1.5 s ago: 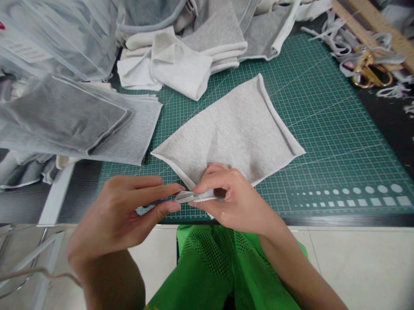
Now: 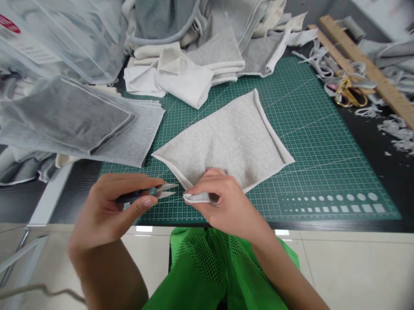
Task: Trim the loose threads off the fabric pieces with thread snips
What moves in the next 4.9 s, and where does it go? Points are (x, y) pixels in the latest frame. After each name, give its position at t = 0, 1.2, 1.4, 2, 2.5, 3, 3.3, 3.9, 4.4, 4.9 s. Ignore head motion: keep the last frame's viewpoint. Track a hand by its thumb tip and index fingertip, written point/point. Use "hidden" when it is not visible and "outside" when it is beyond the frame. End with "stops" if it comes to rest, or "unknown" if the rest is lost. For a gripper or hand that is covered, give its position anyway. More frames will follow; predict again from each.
light gray fabric piece: (223, 146) (212, 157) stops
thread snips: (149, 194) (154, 187) (154, 186) (155, 186) stops
left hand: (158, 197)/(165, 187) (160, 184)/(163, 178) (161, 184)/(164, 179) (162, 185)/(164, 177) (164, 185)/(165, 177) stops
right hand: (187, 199)/(183, 199) (192, 176)/(190, 177) (190, 174)/(194, 180) (387, 89)/(388, 97) (346, 117)/(322, 104) (212, 187)/(208, 182) (209, 181)/(210, 186) (377, 111)/(370, 111) (268, 134)/(264, 127) (236, 140)/(236, 141)

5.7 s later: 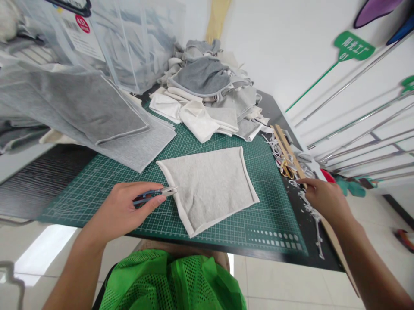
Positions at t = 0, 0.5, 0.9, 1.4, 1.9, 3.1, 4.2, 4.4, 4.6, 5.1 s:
light gray fabric piece: (208, 184) (208, 184) (208, 184) (208, 184) (212, 178) (218, 175) (218, 176) (219, 176) stops
thread snips: (154, 195) (152, 189) (153, 181) (157, 198) (179, 205) (188, 203) (186, 200) (187, 200) stops
left hand: (164, 196)/(165, 191) (158, 190)/(164, 186) (149, 185)/(158, 181) (173, 212)/(173, 194) (187, 206)/(187, 203) (192, 202)/(203, 198) (199, 198)/(191, 210) (200, 199)/(190, 212) (199, 200)/(189, 215) (197, 201)/(186, 216)
right hand: (307, 186)/(296, 184) (308, 185)/(300, 175) (266, 213)/(260, 207) (207, 238)/(206, 223) (197, 225)/(197, 224) (212, 215)/(215, 209) (208, 207)/(205, 202) (209, 206)/(205, 204) (209, 207)/(207, 206) (204, 212)/(203, 211)

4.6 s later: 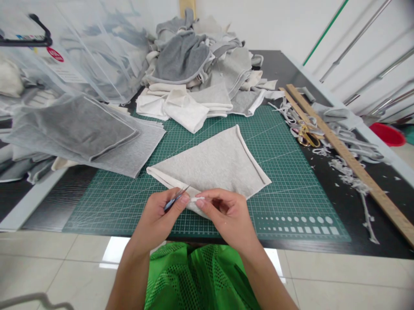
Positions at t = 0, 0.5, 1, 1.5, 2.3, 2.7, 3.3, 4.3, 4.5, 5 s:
light gray fabric piece: (212, 164) (214, 163) (216, 163) (220, 163) stops
thread snips: (175, 199) (172, 200) (169, 205) (191, 213) (187, 211) (186, 211) (188, 210) (191, 208) stops
left hand: (187, 195)/(182, 212) (185, 196)/(178, 214) (182, 200)/(183, 211) (187, 219)/(200, 197) (186, 215)/(192, 195) (185, 217)/(193, 198) (184, 219)/(194, 199) (185, 213)/(193, 198) (186, 213)/(193, 198) (188, 210)/(194, 199)
right hand: (196, 202)/(194, 201) (190, 208)/(189, 207) (193, 203)/(188, 206) (197, 206)/(188, 212) (196, 209)/(189, 218) (197, 209)/(193, 220) (197, 207)/(194, 220) (197, 209)/(200, 223) (197, 208)/(200, 222) (198, 208)/(206, 226)

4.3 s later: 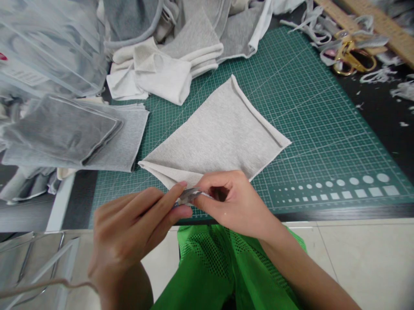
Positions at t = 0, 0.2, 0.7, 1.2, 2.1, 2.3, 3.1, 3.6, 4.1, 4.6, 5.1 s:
light gray fabric piece: (217, 135) (216, 135) (216, 135) (217, 135) (210, 140) (206, 141) (192, 159) stops
thread snips: (185, 197) (186, 197) (184, 196) (186, 192) (163, 192) (161, 192) (155, 203) (161, 204) (153, 198) (151, 200) (157, 202)
left hand: (182, 203)/(185, 186) (182, 202)/(185, 186) (184, 200)/(188, 186) (186, 195)/(189, 185) (164, 192)/(168, 183) (160, 194)/(167, 184) (174, 208)/(175, 190) (178, 205)/(179, 190) (161, 194)/(175, 188) (171, 194)/(171, 184) (175, 192)/(174, 175)
right hand: (192, 197)/(198, 213) (193, 196)/(198, 212) (193, 196)/(205, 215) (194, 193)/(197, 207) (186, 197)/(184, 200) (184, 199)/(186, 198) (208, 244)/(197, 233) (249, 217)/(242, 215) (276, 210)/(273, 201) (288, 204)/(280, 199) (218, 215)/(205, 188)

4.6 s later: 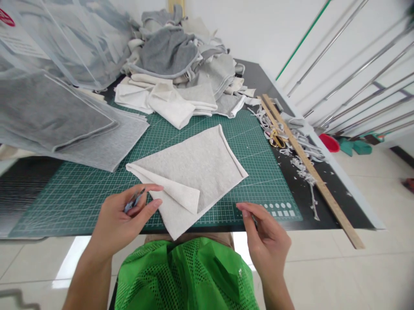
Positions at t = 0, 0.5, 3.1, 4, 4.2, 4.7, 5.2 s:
light gray fabric piece: (189, 173) (189, 172) (184, 172) (211, 162) (216, 159) (220, 156) (219, 157)
thread snips: (135, 201) (141, 203) (174, 202) (236, 181) (235, 181) (239, 180) (239, 181)
left hand: (156, 198)/(157, 190) (162, 196)/(163, 181) (181, 200)/(182, 180) (238, 182)/(245, 167) (237, 182)/(244, 168) (235, 184)/(247, 169) (235, 183)/(246, 171)
right hand: (244, 214)/(241, 207) (197, 219)/(193, 194) (247, 178)/(232, 172) (254, 173)/(251, 173) stops

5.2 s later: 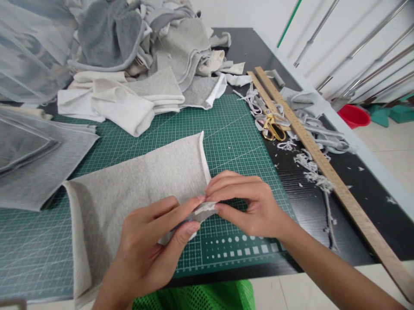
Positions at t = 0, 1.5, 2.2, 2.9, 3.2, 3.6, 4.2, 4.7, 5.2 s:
light gray fabric piece: (136, 196) (143, 195) (148, 196) (160, 196) (162, 197) (163, 197) (164, 198) (163, 198) (158, 201)
thread snips: (193, 218) (194, 217) (197, 220) (200, 221) (199, 223) (201, 223) (202, 225) (197, 225) (198, 229)
left hand: (191, 219)/(204, 201) (189, 223)/(201, 204) (190, 223)/(200, 207) (192, 228)/(203, 211) (191, 230)/(203, 212) (192, 233)/(203, 213) (191, 230)/(204, 217) (187, 228)/(201, 213) (190, 232)/(203, 216)
right hand: (211, 207)/(205, 209) (210, 212)/(208, 216) (211, 213)/(210, 217) (212, 218)/(214, 221) (212, 221)/(214, 224) (213, 223)/(214, 224) stops

